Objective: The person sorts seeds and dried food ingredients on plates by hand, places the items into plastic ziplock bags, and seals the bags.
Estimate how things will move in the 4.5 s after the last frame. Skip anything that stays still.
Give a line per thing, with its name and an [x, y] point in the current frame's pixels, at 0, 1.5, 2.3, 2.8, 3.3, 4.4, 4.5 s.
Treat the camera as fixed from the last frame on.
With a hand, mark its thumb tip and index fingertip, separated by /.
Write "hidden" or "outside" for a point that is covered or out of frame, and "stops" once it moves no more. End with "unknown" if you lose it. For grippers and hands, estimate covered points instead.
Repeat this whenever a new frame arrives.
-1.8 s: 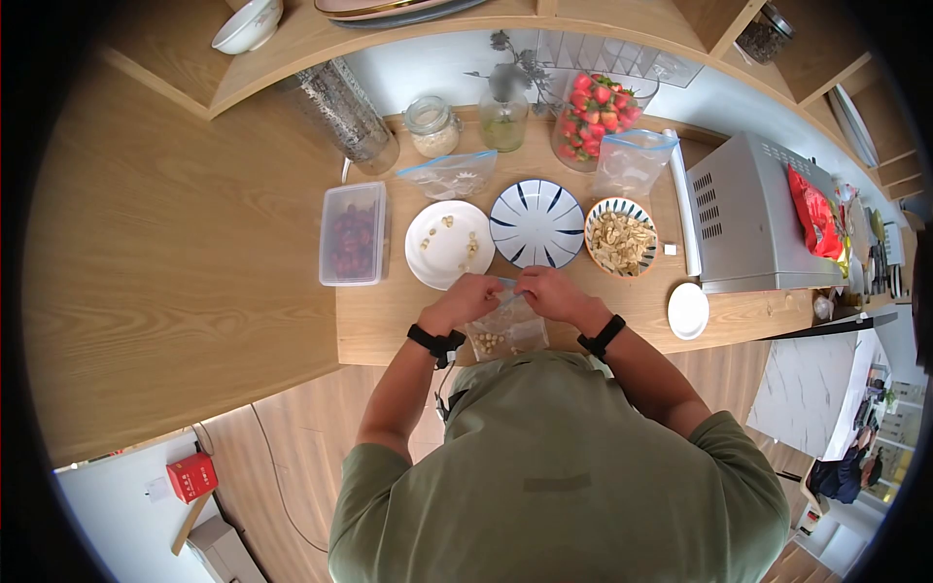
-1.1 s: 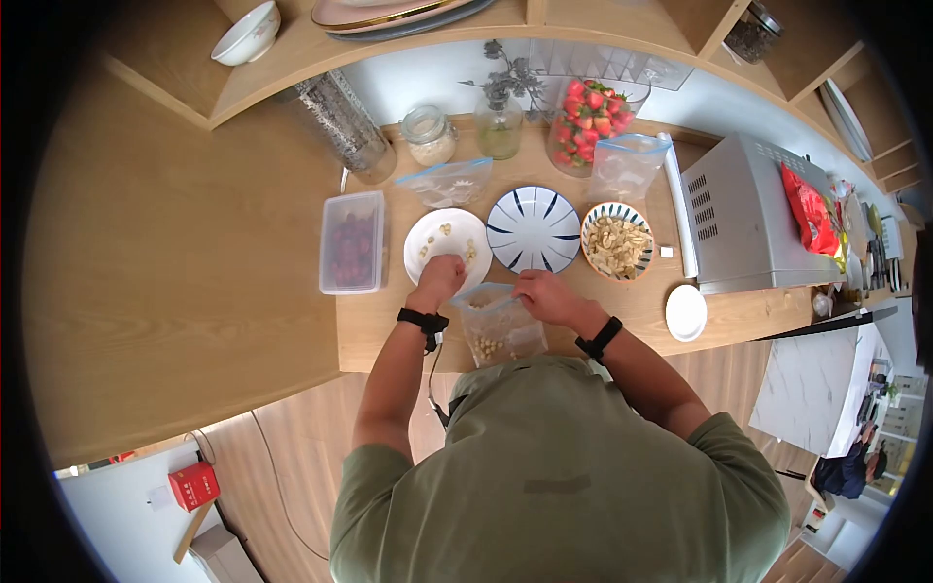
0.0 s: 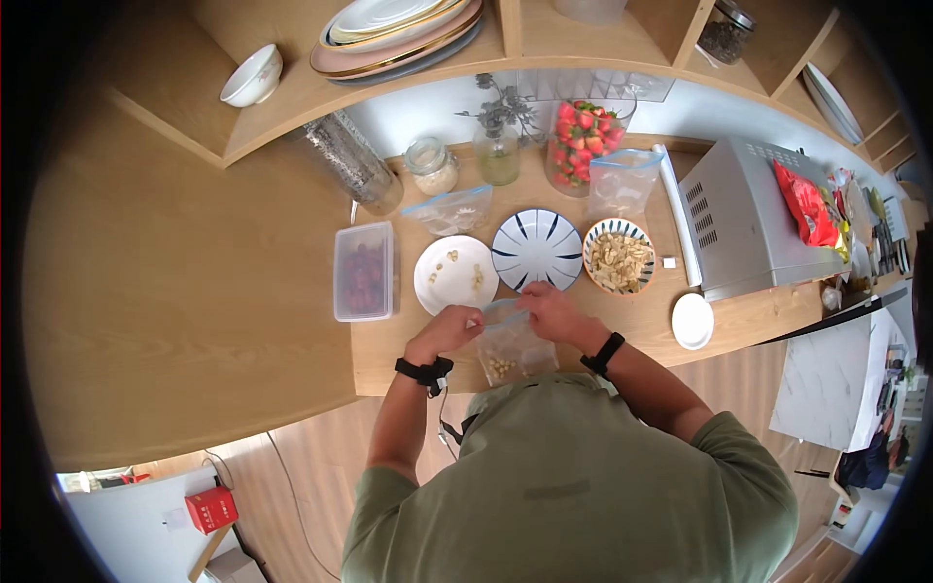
left hand: [480, 329]/[481, 325] [470, 293]/[469, 283] [492, 315]/[491, 310] [491, 301]/[489, 295] [479, 281]/[477, 268] [473, 293]/[476, 286] [474, 293]/[475, 286]
right hand: [532, 312]/[524, 311] [526, 327]/[519, 328] stops

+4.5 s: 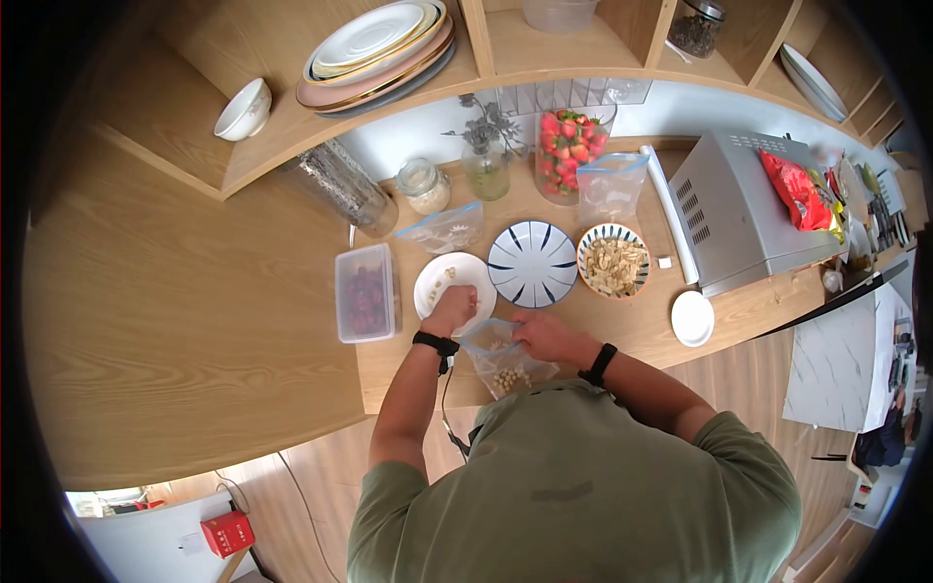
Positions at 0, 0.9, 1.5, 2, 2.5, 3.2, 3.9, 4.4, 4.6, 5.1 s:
left hand: [473, 308]/[473, 301] [478, 313]/[477, 305] [472, 319]/[472, 312] [435, 296]/[437, 294] [496, 348]/[495, 341] [444, 292]/[443, 289] [500, 327]/[499, 320] [455, 281]/[452, 271] [462, 287]/[456, 278] [458, 281]/[459, 275]

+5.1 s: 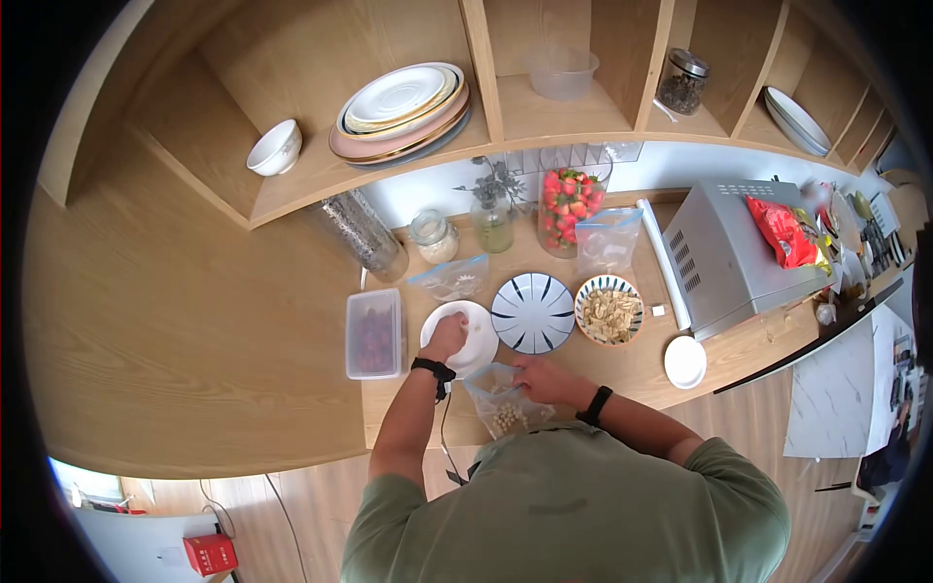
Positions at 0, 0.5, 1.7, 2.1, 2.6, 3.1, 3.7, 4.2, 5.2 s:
clear ziplock bag with seeds: [506, 402] [509, 406] [502, 400] [508, 402] [512, 395] [512, 391] [512, 389] [509, 387] [512, 255]
left hand: [463, 328]/[464, 322] [498, 380]/[499, 369] [468, 358]/[465, 354] [492, 378]/[492, 370] [489, 389]/[487, 385] [495, 386]/[491, 383] [506, 383]/[502, 382] [503, 381]/[499, 380] [461, 385]/[457, 393]
right hand: [525, 387]/[518, 387] [523, 384]/[514, 384] [521, 385]/[513, 384] [523, 382]/[515, 381] [527, 375]/[527, 369] [530, 376]/[527, 373] [523, 384]/[531, 380] [526, 379]/[531, 377] [533, 236]/[533, 233]

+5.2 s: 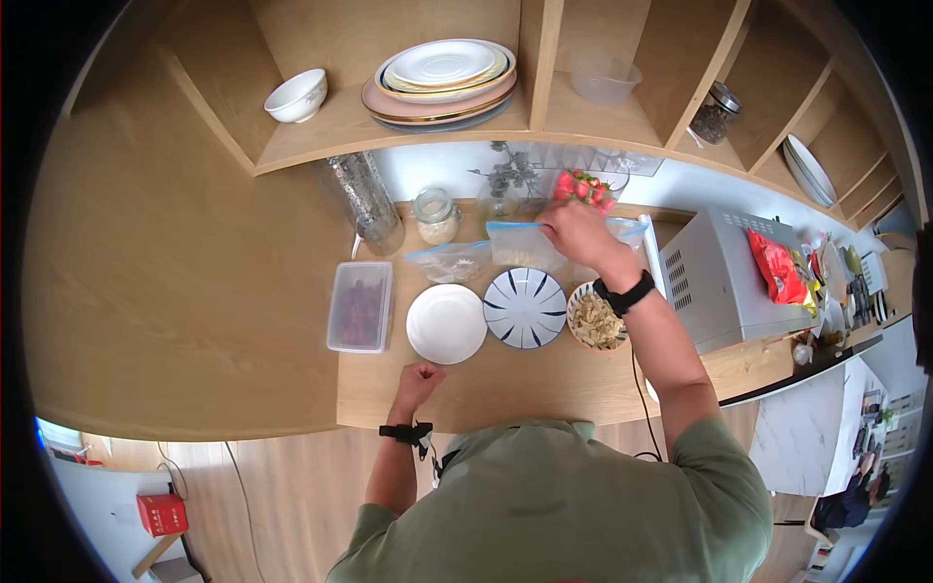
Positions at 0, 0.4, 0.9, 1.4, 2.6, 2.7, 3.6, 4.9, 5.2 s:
clear ziplock bag with blue seal: [627, 238] [627, 238] [627, 238] [627, 238] [666, 247] [657, 250] [639, 360] [629, 351] [632, 350]
left hand: [445, 370]/[440, 378] [437, 378]/[435, 386] [430, 374]/[429, 383] [431, 374]/[429, 384] [427, 370]/[426, 381] [431, 370]/[429, 382] [562, 378]/[569, 367] [570, 381]/[575, 376] [573, 379]/[578, 375]
right hand: [548, 230]/[548, 227] [533, 229]/[538, 230] [531, 224]/[527, 222] [530, 226]/[530, 221] [619, 234]/[620, 229] [629, 239]/[628, 238] [598, 370]/[598, 369] [611, 334]/[617, 323] [622, 325]/[621, 319]

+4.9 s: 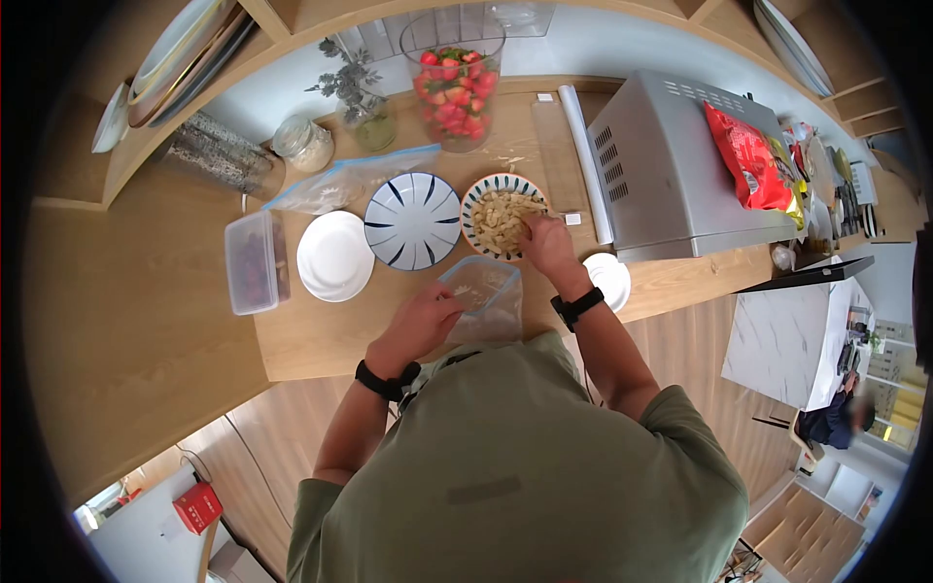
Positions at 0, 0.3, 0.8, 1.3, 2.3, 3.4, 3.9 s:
right hand: [520, 240]/[527, 225] [531, 229]/[530, 221] [506, 285]/[501, 276] [516, 293]/[512, 284] [536, 215]/[533, 206] [522, 241]/[524, 226] [520, 234]/[516, 227]

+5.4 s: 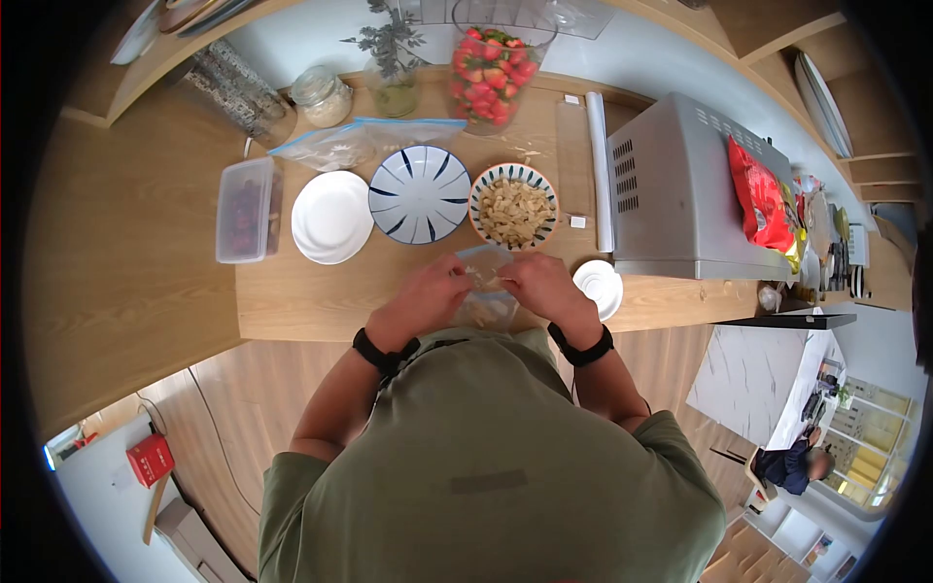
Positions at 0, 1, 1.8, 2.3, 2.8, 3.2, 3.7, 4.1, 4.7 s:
right hand: [508, 280]/[507, 277] [520, 218]/[520, 215] [535, 218]/[539, 205] [523, 213]/[524, 204] [537, 213]/[537, 205] [495, 278]/[493, 270] [519, 242]/[524, 240] [530, 231]/[533, 216] [510, 262]/[509, 254]

